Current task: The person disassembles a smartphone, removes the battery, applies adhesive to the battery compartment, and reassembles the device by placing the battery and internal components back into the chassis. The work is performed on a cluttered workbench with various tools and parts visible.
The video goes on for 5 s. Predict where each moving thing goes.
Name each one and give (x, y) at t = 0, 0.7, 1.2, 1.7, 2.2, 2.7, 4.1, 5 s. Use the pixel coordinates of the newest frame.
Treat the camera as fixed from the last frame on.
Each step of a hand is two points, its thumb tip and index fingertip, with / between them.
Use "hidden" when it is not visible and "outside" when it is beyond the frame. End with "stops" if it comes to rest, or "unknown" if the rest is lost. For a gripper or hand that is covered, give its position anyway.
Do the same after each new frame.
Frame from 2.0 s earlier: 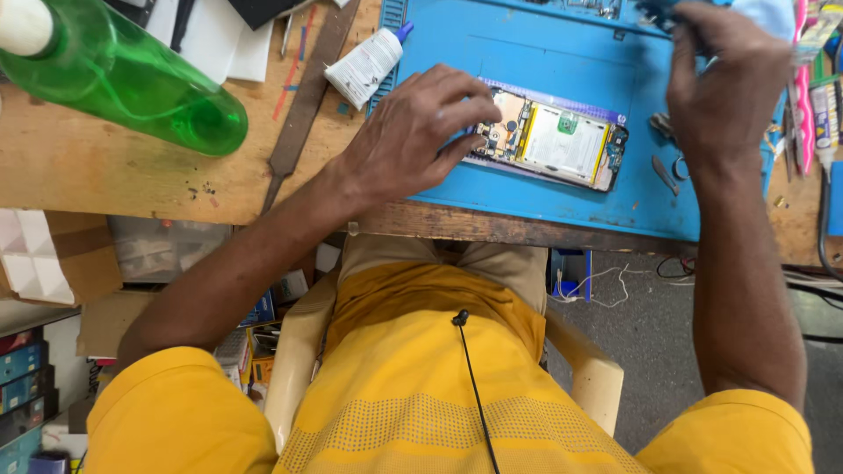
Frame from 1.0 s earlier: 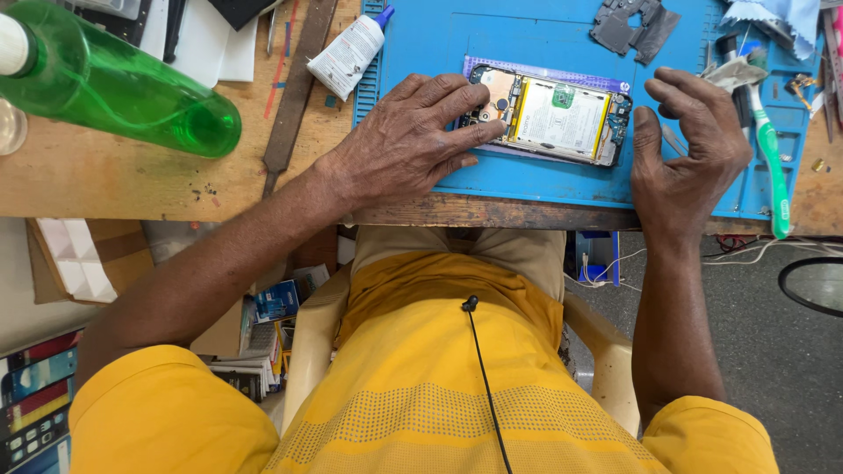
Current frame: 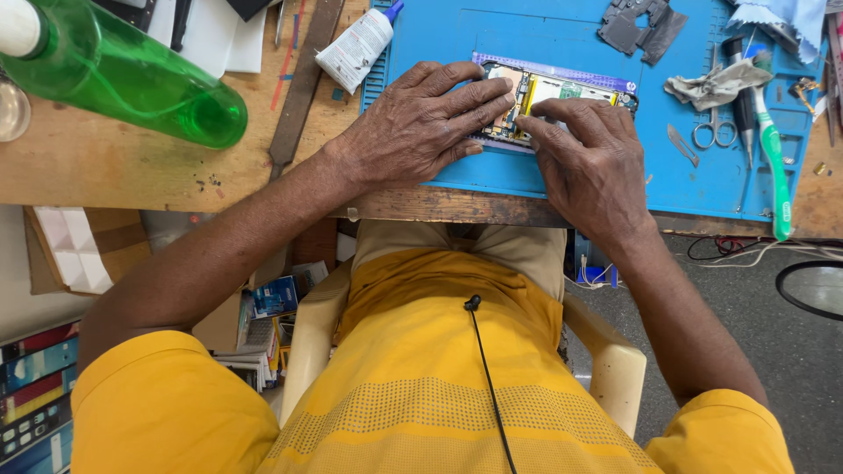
black plastic motherboard cover with foil flap: (640, 26) (640, 26) (640, 26) (640, 26) (640, 26) (650, 14) (474, 124) (485, 115)
left hand: (477, 154)/(510, 94) (482, 155)/(512, 94) (476, 154)/(512, 91) (479, 153)/(506, 91) (476, 149)/(504, 95) (477, 110)/(489, 33) (468, 115)/(479, 53) (482, 122)/(499, 53)
right hand: (542, 141)/(524, 121) (539, 148)/(517, 127) (579, 120)/(558, 102) (707, 20)/outside outside (630, 49)/outside (532, 73)/(529, 45) (522, 88)/(523, 54)

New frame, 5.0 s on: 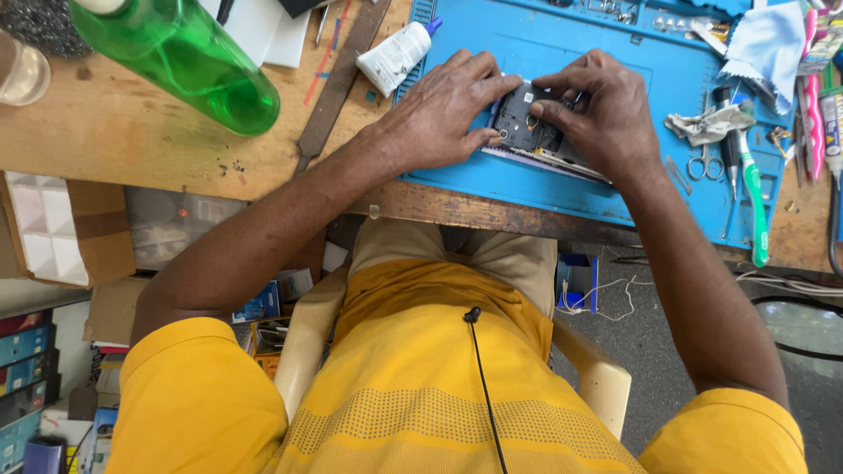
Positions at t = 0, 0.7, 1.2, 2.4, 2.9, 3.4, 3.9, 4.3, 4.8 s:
left hand: (495, 140)/(517, 78) (488, 141)/(512, 86) (503, 138)/(510, 93) (502, 134)/(530, 117) (498, 143)/(525, 106) (494, 142)/(514, 92) (491, 140)/(506, 88) (490, 167)/(522, 121) (482, 178)/(517, 132)
right hand: (534, 113)/(538, 82) (521, 161)/(538, 98) (524, 161)/(542, 110) (541, 169)/(551, 123) (525, 180)/(544, 120) (525, 172)/(543, 118) (523, 172)/(545, 127) (537, 171)/(552, 128) (523, 196)/(527, 145)

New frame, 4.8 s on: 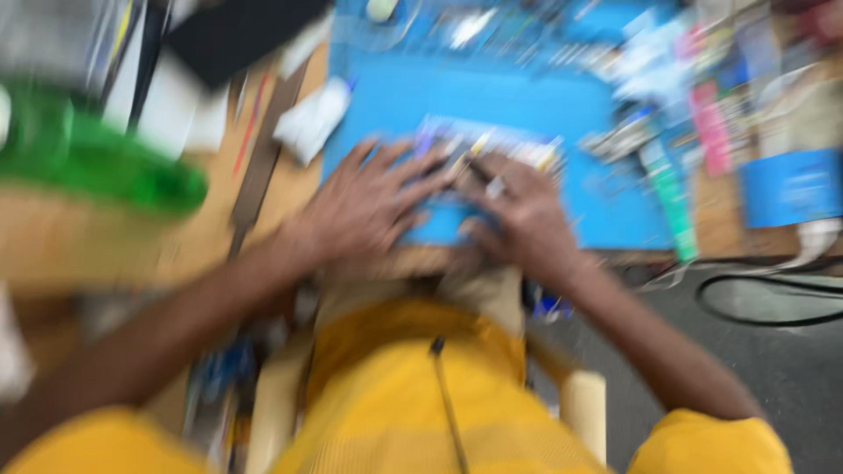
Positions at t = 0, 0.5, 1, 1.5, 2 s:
dark phone display panel: hidden outside outside outside (500, 98)
left hand: (424, 219)/(449, 172) (439, 213)/(448, 176) stops
right hand: (467, 228)/(461, 181) (647, 8)/outside outside (618, 30)/(606, 29) (509, 133)/(494, 120)

